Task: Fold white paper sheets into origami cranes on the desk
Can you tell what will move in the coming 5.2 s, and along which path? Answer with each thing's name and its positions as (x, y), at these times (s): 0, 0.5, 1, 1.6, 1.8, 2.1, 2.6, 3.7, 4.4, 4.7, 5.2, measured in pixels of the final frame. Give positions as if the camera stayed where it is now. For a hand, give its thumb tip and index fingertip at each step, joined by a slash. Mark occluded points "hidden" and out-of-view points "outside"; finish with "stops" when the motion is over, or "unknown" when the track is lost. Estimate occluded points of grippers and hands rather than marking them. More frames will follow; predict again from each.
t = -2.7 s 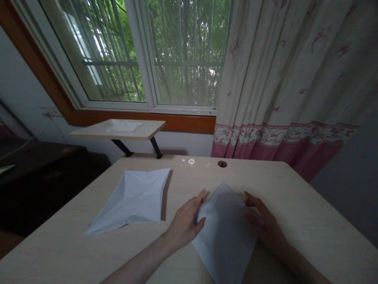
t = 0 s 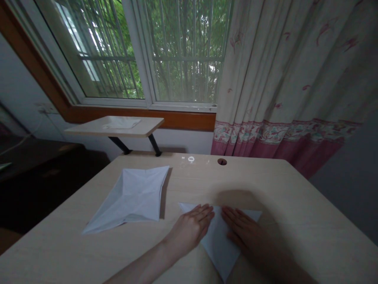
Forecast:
white square paper sheet: (220, 235) (221, 233) (222, 233) (222, 232) (222, 232) (222, 232) (223, 232) (224, 233) (227, 222) (226, 216) (226, 218)
left hand: (208, 225)/(217, 216) (211, 230)/(217, 211) (210, 229)/(216, 209) (209, 229)/(214, 207) (210, 228)/(215, 207) (212, 234)/(216, 209) (213, 258)/(220, 214) (212, 238)/(212, 200) (210, 237)/(213, 200) (210, 237)/(213, 201) (211, 238)/(214, 207)
right hand: (230, 233)/(221, 215) (230, 228)/(224, 208) (229, 227)/(228, 203) (230, 229)/(230, 200) (230, 228)/(231, 200) (229, 229)/(227, 204) (237, 261)/(225, 210) (241, 238)/(229, 214) (246, 206)/(248, 187) (248, 202)/(249, 187) (251, 198)/(250, 190)

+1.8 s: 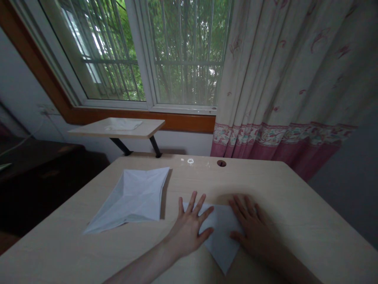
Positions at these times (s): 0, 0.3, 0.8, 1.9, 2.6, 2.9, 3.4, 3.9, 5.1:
white square paper sheet: (222, 233) (222, 233) (223, 233) (224, 234) (227, 223) (226, 218) (226, 219) (226, 216) (227, 221)
left hand: (210, 229)/(215, 208) (212, 235)/(216, 210) (213, 258)/(220, 215) (212, 239)/(213, 200) (210, 238)/(213, 200) (210, 239)/(213, 202) (211, 239)/(214, 208) (212, 235)/(214, 207) (214, 250)/(217, 211)
right hand: (230, 230)/(231, 201) (229, 231)/(227, 205) (237, 262)/(225, 211) (241, 238)/(229, 215) (246, 207)/(248, 188) (247, 203)/(249, 188) (250, 199)/(249, 191) (251, 199)/(251, 192) (250, 213)/(243, 197)

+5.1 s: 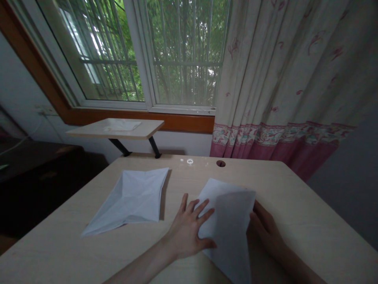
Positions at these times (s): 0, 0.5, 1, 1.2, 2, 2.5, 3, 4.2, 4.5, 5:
white square paper sheet: (226, 221) (224, 222) (223, 222) (223, 222) (219, 221) (219, 222) (219, 222) (212, 225) (209, 226) (208, 226)
left hand: (214, 251)/(216, 211) (212, 249)/(217, 210) (213, 257)/(221, 213) (218, 253)/(221, 213) (215, 240)/(230, 228) (220, 245)/(233, 237) (227, 269)/(242, 256) (188, 193)/(194, 189) (184, 192)/(193, 188) (191, 194)/(195, 189)
right hand: (249, 212)/(242, 196) (246, 226)/(241, 203) (246, 232)/(241, 203) (246, 231)/(241, 205) (243, 234)/(234, 206) (241, 225)/(230, 204) (240, 226)/(230, 204) (236, 242)/(223, 209) (233, 251)/(219, 215) (231, 261)/(216, 221)

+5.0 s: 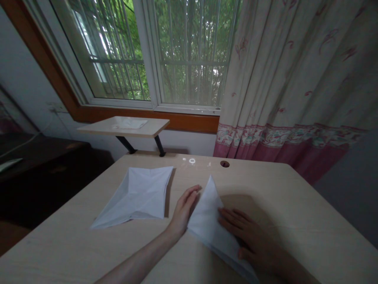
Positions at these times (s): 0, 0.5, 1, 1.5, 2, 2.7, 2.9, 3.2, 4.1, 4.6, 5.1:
white square paper sheet: (213, 226) (213, 227) (213, 227) (214, 227) (215, 227) (211, 211) (208, 208) stops
left hand: (196, 193)/(199, 188) (203, 207)/(202, 189) (198, 207)/(205, 190) (199, 206)/(208, 191) (196, 211)/(213, 195) (216, 227)/(223, 213) (216, 222)/(218, 207) (215, 220)/(216, 204) stops
right hand: (235, 260)/(220, 221) (232, 247)/(219, 224) (230, 248)/(218, 223) (237, 267)/(223, 223) (244, 274)/(226, 225) (239, 226)/(229, 212) (241, 220)/(233, 215) (245, 227)/(234, 213) (248, 223)/(237, 210) (239, 222)/(231, 215) (246, 228)/(236, 224)

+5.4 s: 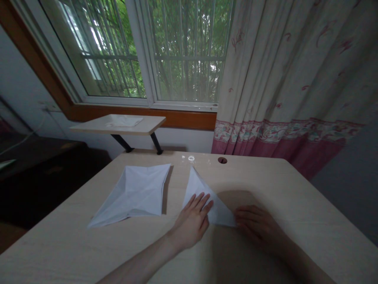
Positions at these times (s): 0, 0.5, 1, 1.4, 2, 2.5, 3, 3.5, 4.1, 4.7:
white square paper sheet: (206, 204) (211, 216) (207, 216) (208, 214) (207, 205) (206, 200) (206, 200) (206, 201) (208, 201) (209, 200)
left hand: (203, 219)/(214, 204) (204, 231)/(219, 223) (217, 258)/(227, 237) (212, 248)/(225, 235) (209, 232)/(221, 220) (205, 228)/(216, 217) (210, 228)/(222, 214) (213, 227)/(222, 217) (209, 217)/(215, 204) (201, 208)/(207, 196)
right hand: (241, 225)/(233, 223) (239, 224)/(231, 219) (238, 226)/(226, 215) (235, 225)/(224, 211) (235, 224)/(224, 213) (241, 210)/(235, 198) (241, 205)/(240, 209) (243, 204)/(242, 201) (231, 227)/(220, 212) (231, 229)/(222, 208)

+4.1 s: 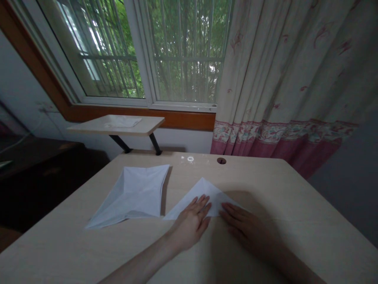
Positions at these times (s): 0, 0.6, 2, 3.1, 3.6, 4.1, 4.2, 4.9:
white square paper sheet: (207, 202) (208, 201) (213, 196) (216, 193) (217, 192) (222, 204) (222, 205) (219, 206)
left hand: (208, 219)/(214, 205) (200, 209)/(206, 196) (195, 209)/(200, 191) (196, 204)/(199, 190) (203, 209)/(209, 205) (210, 217)/(215, 218) (209, 215)/(214, 218) (197, 200)/(204, 203)
right hand: (230, 228)/(219, 213) (230, 230)/(221, 209) (227, 208)/(234, 193) (233, 207)/(237, 188) (246, 199)/(238, 188) (247, 196)/(243, 190) (245, 197)/(242, 189) (245, 199)/(242, 189)

